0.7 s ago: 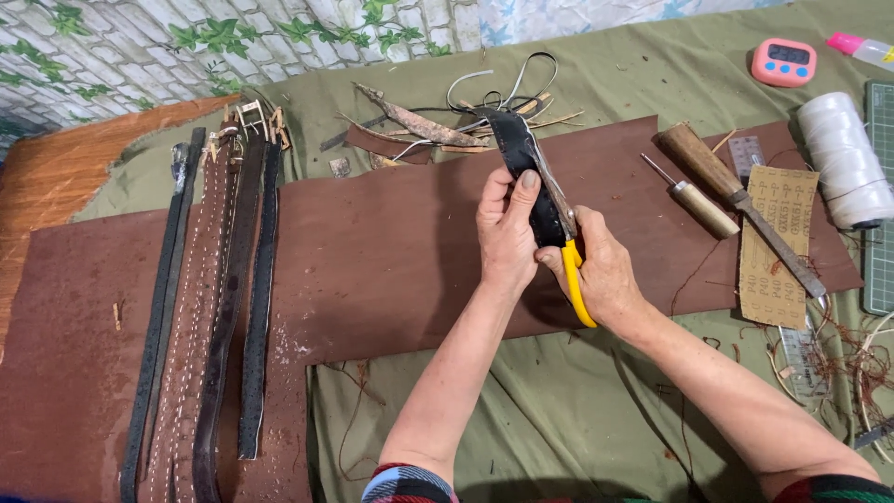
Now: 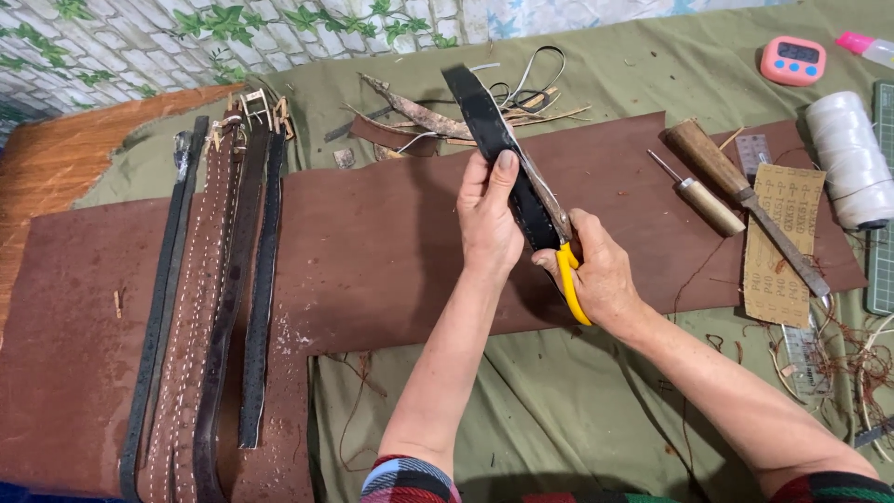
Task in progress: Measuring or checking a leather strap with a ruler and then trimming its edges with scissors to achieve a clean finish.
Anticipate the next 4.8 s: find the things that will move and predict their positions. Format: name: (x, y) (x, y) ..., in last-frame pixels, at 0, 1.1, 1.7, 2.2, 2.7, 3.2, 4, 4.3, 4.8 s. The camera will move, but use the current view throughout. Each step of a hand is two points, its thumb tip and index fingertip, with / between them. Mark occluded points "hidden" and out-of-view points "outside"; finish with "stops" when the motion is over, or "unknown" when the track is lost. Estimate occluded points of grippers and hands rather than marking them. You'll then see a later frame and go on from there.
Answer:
black leather strap: (507, 154) (523, 157) (527, 158) (525, 172) (510, 144) (509, 146) stops
left hand: (509, 155)/(507, 149) (528, 164)/(527, 162) (537, 164)/(536, 161) (514, 157)/(518, 157) (520, 161)/(519, 160) (517, 161)/(516, 161) stops

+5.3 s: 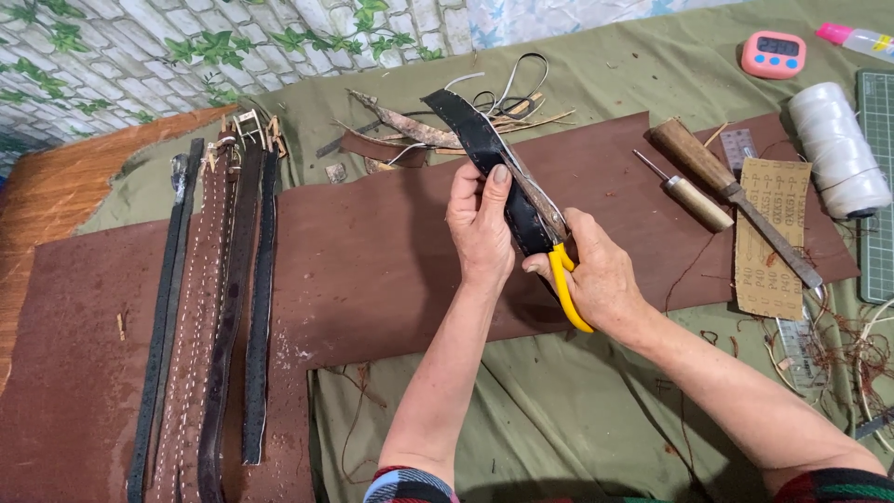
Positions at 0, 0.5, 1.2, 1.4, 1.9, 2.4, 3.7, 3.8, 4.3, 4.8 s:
black leather strap: (494, 159) (487, 160) (492, 159) (493, 159) (502, 164) (504, 163) (488, 148) (481, 145) (491, 149) (494, 150)

